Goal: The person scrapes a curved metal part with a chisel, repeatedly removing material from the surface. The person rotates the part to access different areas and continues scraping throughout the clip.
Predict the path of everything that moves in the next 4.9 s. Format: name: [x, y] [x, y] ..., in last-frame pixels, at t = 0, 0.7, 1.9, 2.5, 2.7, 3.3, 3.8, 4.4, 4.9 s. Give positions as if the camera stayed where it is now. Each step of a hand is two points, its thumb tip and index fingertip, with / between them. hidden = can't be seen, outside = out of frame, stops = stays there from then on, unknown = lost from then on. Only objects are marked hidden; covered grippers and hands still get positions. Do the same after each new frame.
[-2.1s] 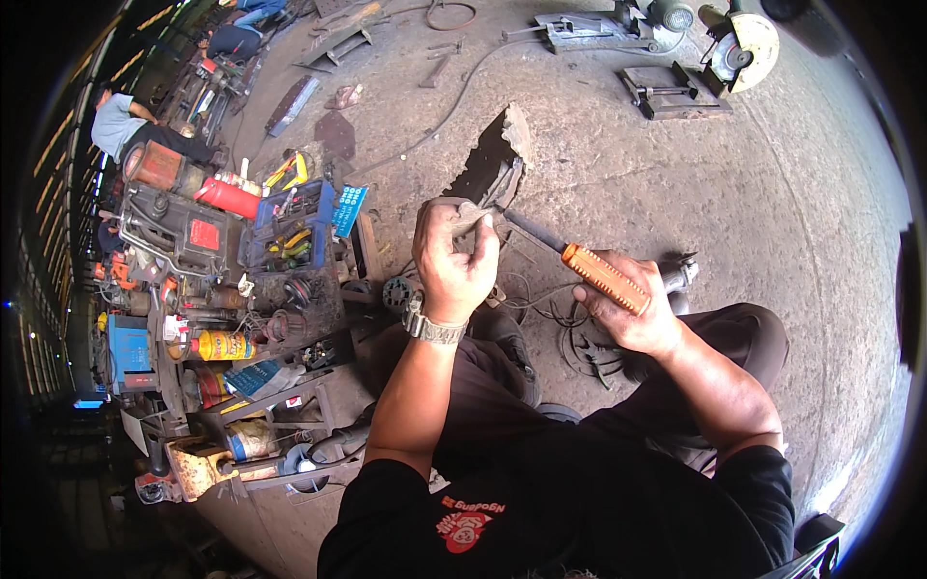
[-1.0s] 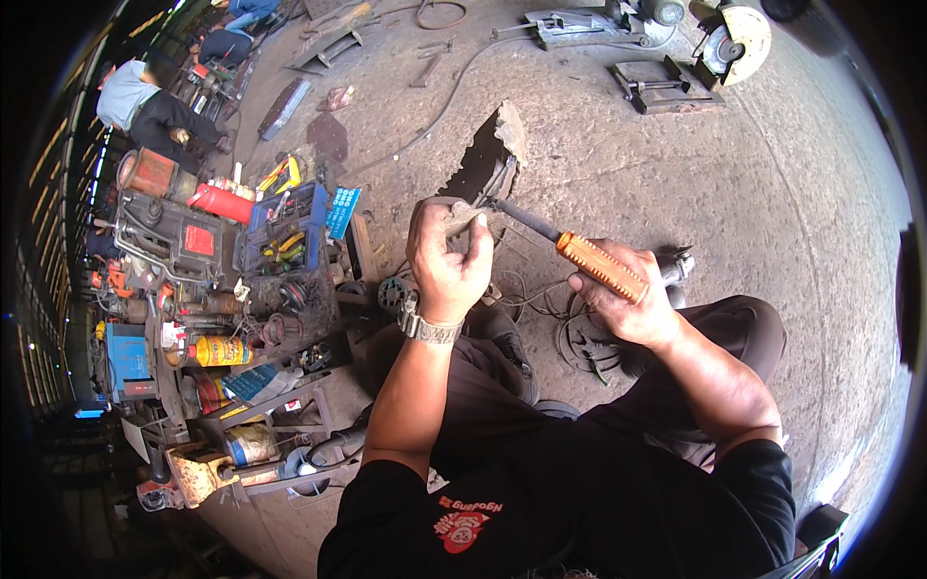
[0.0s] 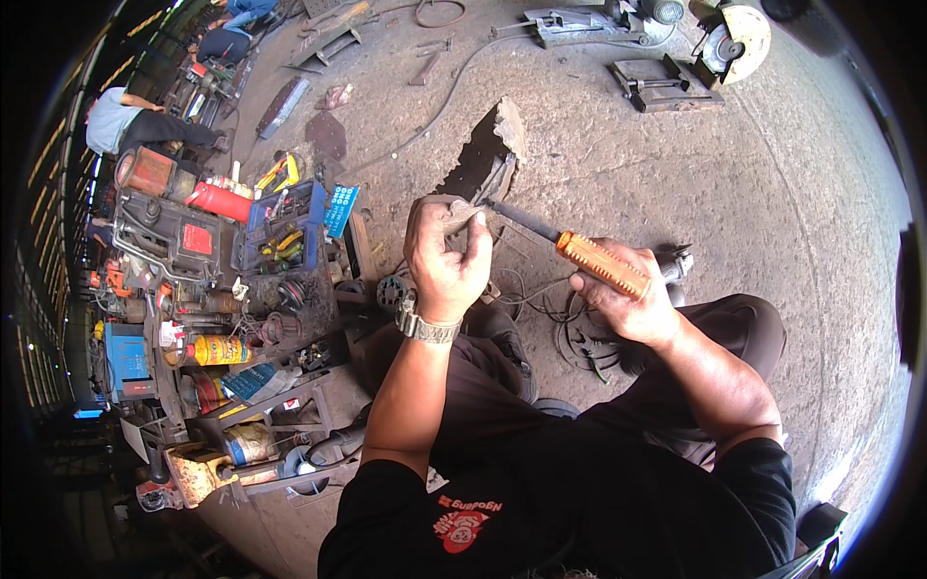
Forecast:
broken curved welding mask: [485, 166] [492, 170] [505, 175] stops

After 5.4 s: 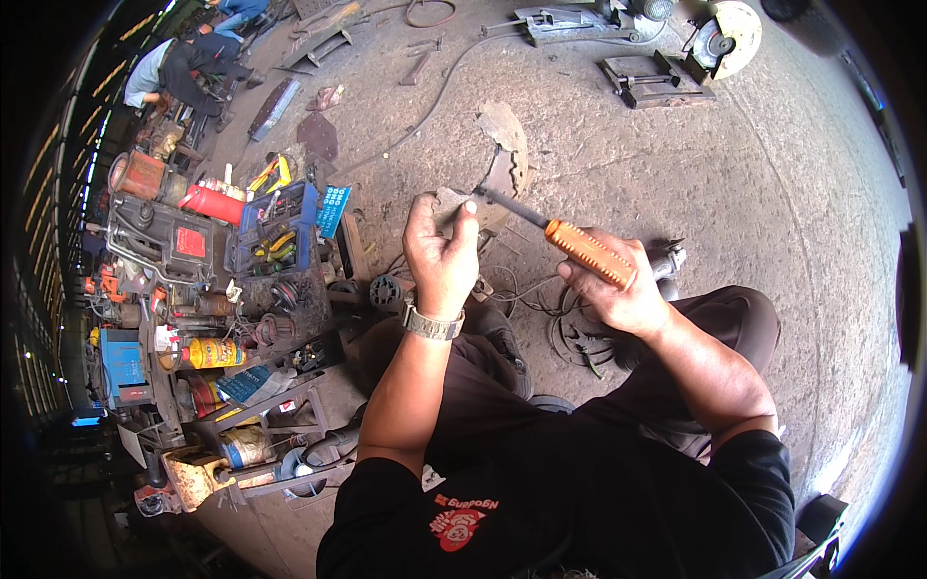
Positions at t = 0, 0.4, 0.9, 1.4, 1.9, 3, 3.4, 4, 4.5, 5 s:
orange-handled soldering tool: [578, 248] [575, 249] [586, 239] [582, 241] [584, 238] [629, 188] [628, 177] [641, 173] [654, 180] [685, 190]
broken curved welding mask: [491, 169] [492, 169] [491, 170] [497, 176] [497, 176] [528, 206] [540, 208] [556, 209] [572, 209] [536, 196]
left hand: [468, 206]/[463, 206] [468, 207]/[462, 208] [463, 208]/[458, 206] [462, 205]/[457, 207] [462, 206]/[457, 206] [480, 207]/[479, 200] [489, 220]/[489, 207] [499, 237]/[504, 226] [518, 233]/[522, 219] [504, 222]/[497, 204]
right hand: [561, 274]/[565, 250] [558, 277]/[563, 251] [566, 270]/[567, 244] [566, 268]/[564, 245] [570, 267]/[565, 240] [612, 194]/[611, 187] [610, 186]/[608, 175] [620, 192]/[624, 169] [633, 199]/[638, 178] [660, 203]/[663, 180]

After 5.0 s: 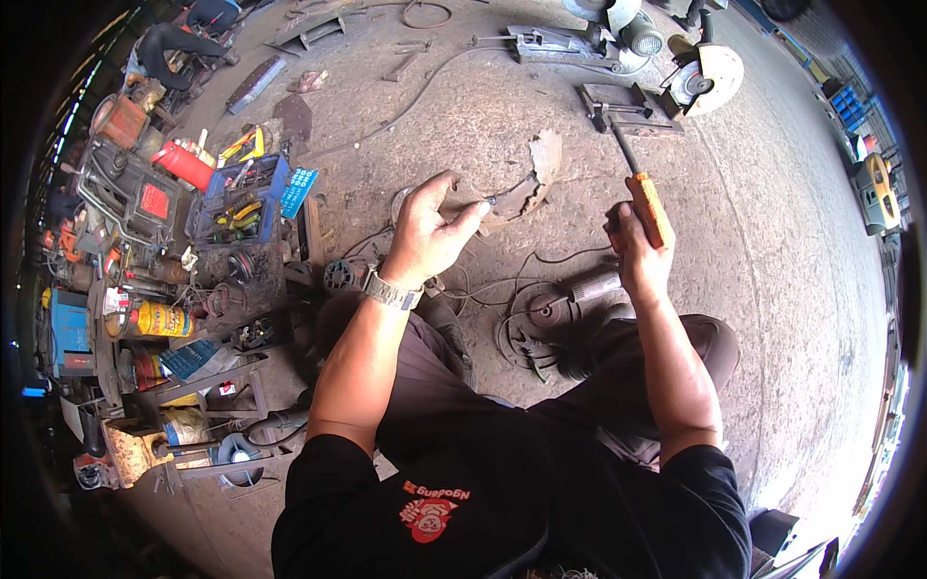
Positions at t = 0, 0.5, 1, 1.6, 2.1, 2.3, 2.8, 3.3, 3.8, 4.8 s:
orange-handled soldering tool: [645, 200] [587, 244] [576, 237] [642, 176] [631, 166] [627, 173] [641, 187] [638, 191] [623, 195] [600, 226]
broken curved welding mask: [507, 188] [490, 167] [496, 166] [498, 164] [543, 198] [543, 203] [553, 209] [550, 218] [538, 235] [528, 147]
left hand: [474, 209]/[470, 192] [463, 193]/[459, 183] [469, 195]/[464, 185] [479, 210]/[473, 199] [523, 248]/[520, 235] [524, 252]/[520, 239] [529, 262]/[529, 246] [528, 258]/[529, 244] [508, 242]/[507, 224] [450, 206]/[453, 183]
right hand: [620, 208]/[624, 189] [568, 262]/[567, 243] [566, 251]/[552, 237] [614, 183]/[619, 161] [607, 178]/[608, 147] [605, 186]/[607, 155] [615, 199]/[623, 166] [611, 202]/[616, 174] [599, 210]/[600, 188] [575, 246]/[588, 209]

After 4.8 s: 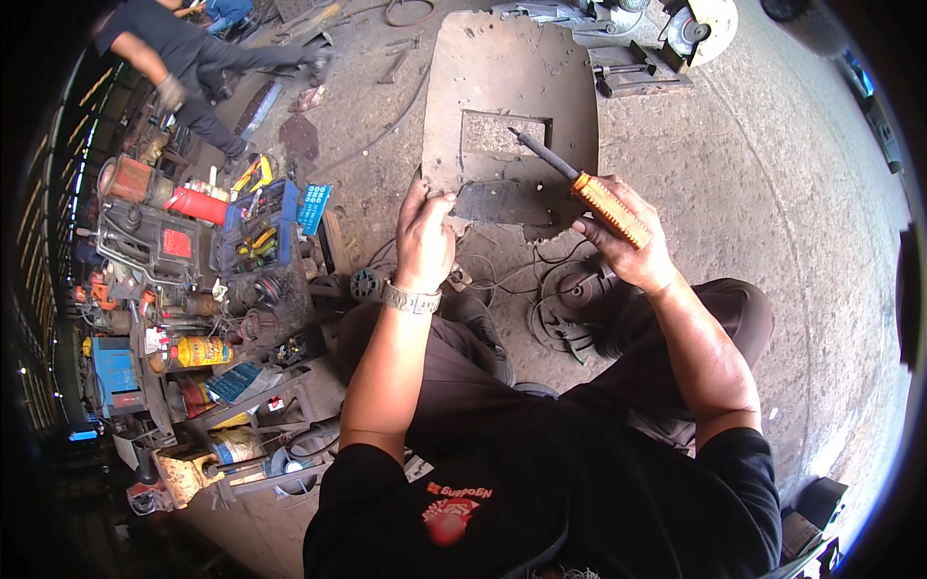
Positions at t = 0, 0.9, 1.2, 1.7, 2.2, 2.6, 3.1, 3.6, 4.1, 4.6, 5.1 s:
orange-handled soldering tool: [600, 201] [635, 156] [625, 160] [608, 174] [612, 178] [598, 195] [617, 181] [589, 171] [570, 176] [623, 149] [607, 156]
broken curved welding mask: [510, 130] [527, 183] [527, 193] [516, 218] [506, 207] [501, 185] [510, 180] [500, 171] [491, 166] [520, 199] [527, 220]
left hand: [446, 204]/[444, 181] [455, 185]/[448, 157] [480, 182]/[456, 157] [471, 179]/[459, 183] [447, 179]/[450, 188] [439, 178]/[443, 193] [481, 213]/[479, 215] [529, 230]/[533, 205] [518, 229]/[530, 197] [488, 226]/[492, 205] [486, 247]/[496, 210]
right hand: [577, 227]/[584, 185] [610, 170]/[606, 151] [607, 171]/[602, 159] [590, 187]/[587, 178] [589, 185]/[592, 177] [575, 202]/[584, 193] [587, 189]/[599, 179] [540, 203]/[563, 167] [519, 224]/[549, 169] [592, 159]/[604, 140] [589, 175]/[586, 144]

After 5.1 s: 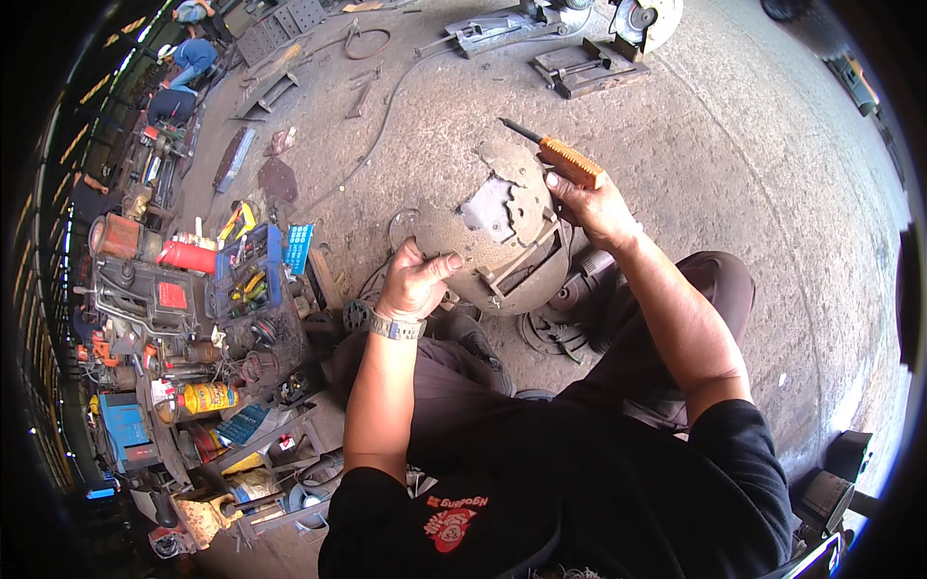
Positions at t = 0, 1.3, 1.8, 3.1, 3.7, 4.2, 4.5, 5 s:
orange-handled soldering tool: [562, 158] [554, 179] [558, 171] [528, 165] [563, 176] [557, 189] [569, 162] [577, 158]
broken curved welding mask: [492, 232] [522, 247] [503, 224] [504, 246] [482, 216] [475, 211] [470, 186] [475, 206]
left hand: [456, 263]/[461, 227] [486, 272]/[470, 256] [488, 251]/[466, 231] [484, 249]/[492, 238] [456, 242]/[457, 228] [445, 243]/[444, 225] [445, 250]/[446, 222] [437, 246]/[450, 221]
right hand: [546, 180]/[541, 149] [541, 214]/[544, 175] [540, 206]/[546, 168] [521, 196]/[524, 157] [527, 202]/[557, 188] [532, 196]/[537, 200] [543, 180]/[544, 166] [554, 174]/[549, 157]

